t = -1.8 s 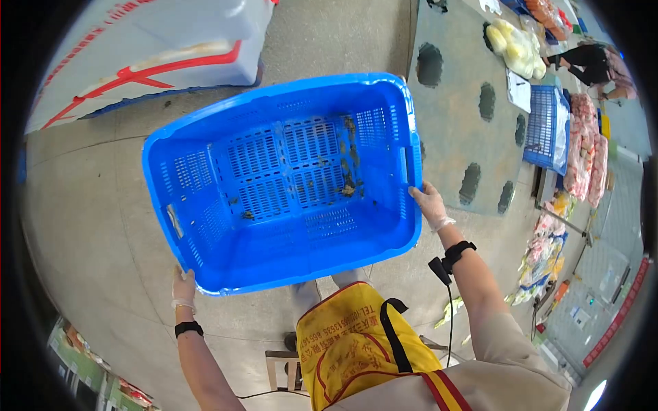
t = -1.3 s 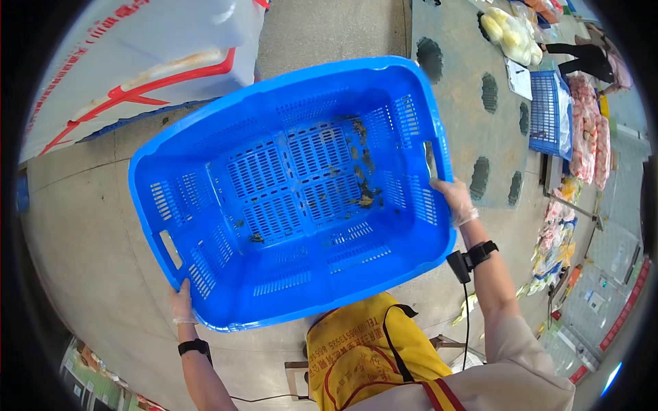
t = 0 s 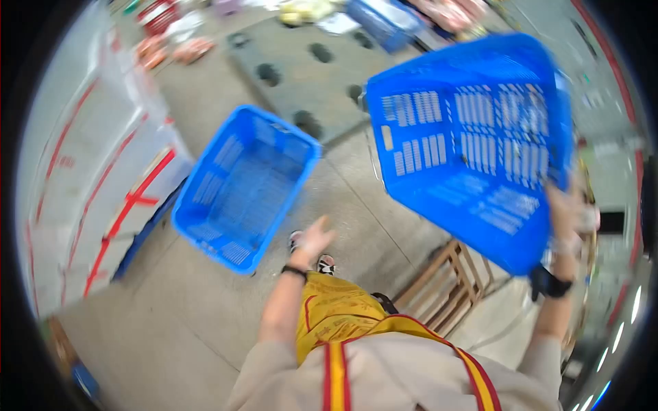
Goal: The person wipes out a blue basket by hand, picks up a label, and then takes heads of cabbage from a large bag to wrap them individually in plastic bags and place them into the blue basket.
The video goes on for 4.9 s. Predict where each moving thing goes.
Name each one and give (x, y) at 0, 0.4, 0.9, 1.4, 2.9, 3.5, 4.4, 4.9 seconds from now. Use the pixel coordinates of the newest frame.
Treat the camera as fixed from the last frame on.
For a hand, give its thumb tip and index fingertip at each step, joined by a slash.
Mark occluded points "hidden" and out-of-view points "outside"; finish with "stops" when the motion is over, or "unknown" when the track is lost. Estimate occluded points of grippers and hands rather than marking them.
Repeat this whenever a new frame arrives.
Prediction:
blue plastic basket with leaf scraps: (473, 149) (404, 204) (415, 213) (400, 223) (418, 229) (416, 234) stops
left hand: (331, 233)/(320, 219) (231, 333)/(221, 326) (229, 306)/(226, 302) (282, 298)/(279, 291) (425, 264)/(431, 258) (401, 292)/(408, 291) (402, 287)/(409, 285) (406, 286)/(410, 286)
right hand: (544, 185)/(545, 176) (364, 241)/(367, 236) (378, 243)/(382, 238) (448, 232)/(448, 232) (431, 270)/(432, 269) stops

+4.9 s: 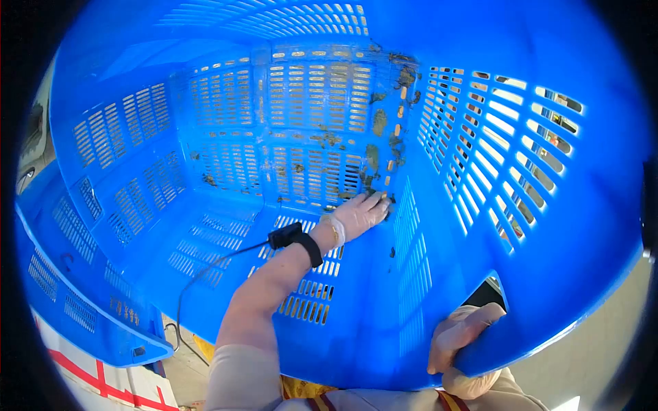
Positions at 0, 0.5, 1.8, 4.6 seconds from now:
blue plastic basket with leaf scraps: (314, 159) (315, 163) (258, 165) hidden
left hand: (370, 209)/(379, 200) (349, 217)/(360, 210) (219, 185)/(215, 179) unknown
right hand: (434, 353)/(454, 341) (446, 340)/(456, 333) (443, 331)/(447, 330) unknown

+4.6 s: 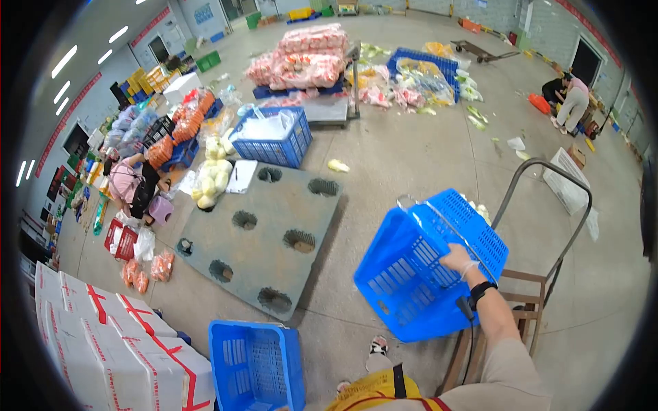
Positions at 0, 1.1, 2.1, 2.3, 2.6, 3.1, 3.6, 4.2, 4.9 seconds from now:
blue plastic basket with leaf scraps: (430, 267) (425, 148) (331, 102) (318, 95) (297, 89) (272, 96) (275, 111) (284, 87) (293, 82)
platform scale with digital display: (354, 50) (354, 50) (354, 50) (354, 50) (354, 50) (354, 50) (354, 50) (354, 66) (380, 72)
left hand: (292, 406)/(289, 407) (338, 227)/(344, 231) (267, 135)/(266, 148) (267, 128)/(269, 140) (266, 117)/(271, 127) (247, 117)/(251, 124) (251, 113)/(241, 118) (299, 79)/(285, 79) (312, 70)/(298, 70)
right hand: (443, 259)/(445, 254) (504, 98)/(504, 96) (369, 54)/(365, 55) (345, 50)/(341, 52) (316, 53)/(311, 55) (287, 66)/(284, 65) (332, 66)/(330, 67) (358, 73)/(359, 74) (381, 74)/(380, 77)

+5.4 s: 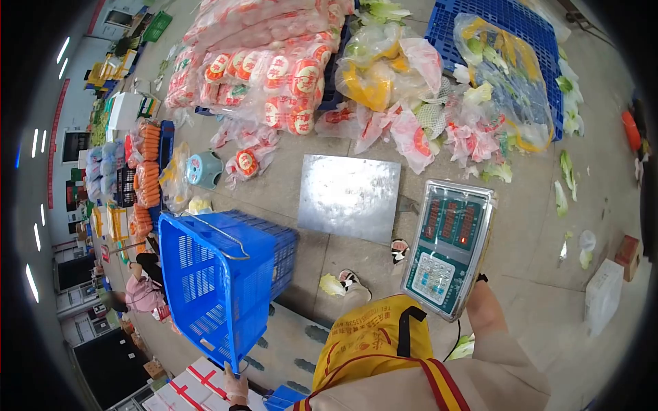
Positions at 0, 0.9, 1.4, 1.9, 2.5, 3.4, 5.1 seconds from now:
blue plastic basket with leaf scraps: (224, 283) (174, 293) (189, 287) (184, 280) (273, 240) (346, 214) (350, 201)
left hand: (242, 375)/(224, 362) (216, 385)/(209, 387) (209, 351)/(215, 350) (148, 305)/(151, 304) (174, 191)/(174, 186) (320, 148)/(317, 125) outside
right hand: (456, 241)/(450, 244) (142, 260)/(162, 258) (186, 237)/(194, 229) (250, 265)/(256, 266) (353, 321)/(351, 323) (338, 304)/(334, 306) (190, 251)/(208, 266)

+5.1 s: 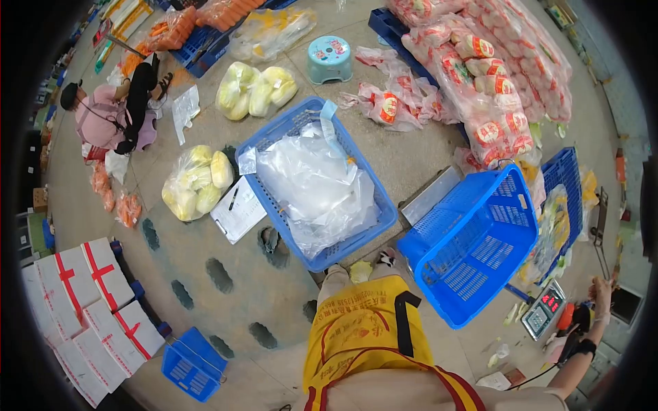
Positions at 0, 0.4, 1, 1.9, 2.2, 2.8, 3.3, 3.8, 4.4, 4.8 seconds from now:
label strip with pale blue backing: hidden hidden hidden (250, 198) (242, 206) (254, 186) (243, 233) (238, 270) (364, 293) (447, 300)
left hand: (224, 410)/(219, 404) (125, 387)/(126, 381) (248, 240)/(244, 237) (248, 200)/(246, 198) (241, 204)/(242, 201) (247, 209)/(245, 190) (228, 249)/(230, 237) (222, 302)/(227, 289) (368, 328)/(372, 323) (451, 319)/(449, 316)
right hand: (596, 278)/(592, 286) (519, 88)/(517, 92) (340, 145)/(347, 137) (361, 159)/(366, 155) (361, 160)/(364, 152) (253, 181)/(257, 185) (246, 233)/(248, 233) (242, 306)/(245, 300) (394, 332)/(392, 332) (464, 314)/(466, 309)

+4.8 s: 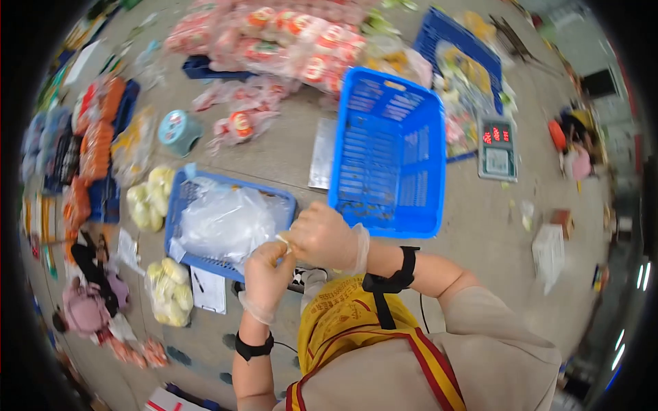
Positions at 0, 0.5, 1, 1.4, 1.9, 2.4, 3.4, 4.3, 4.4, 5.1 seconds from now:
label strip with pale blue backing: (283, 241) (362, 250) (327, 273) (321, 271) (299, 259) (243, 273) (218, 288) hidden hidden hidden
left hand: (292, 255)/(288, 254) (358, 253)/(359, 251) (322, 276)/(325, 274) (317, 274)/(320, 272) (296, 263)/(299, 261) (241, 276)/(244, 277) (222, 304)/(224, 303) (188, 236)/(193, 233) (180, 222)/(183, 219) (179, 68)/(184, 66)
right hand: (297, 242)/(291, 238) (400, 226)/(398, 226) (390, 238)/(392, 236) (383, 246)/(390, 231) (411, 231)/(426, 219) (488, 243)/(490, 242) (338, 229)/(336, 223) (439, 147)/(436, 153) (461, 143)/(459, 149) (568, 192)/(562, 190)

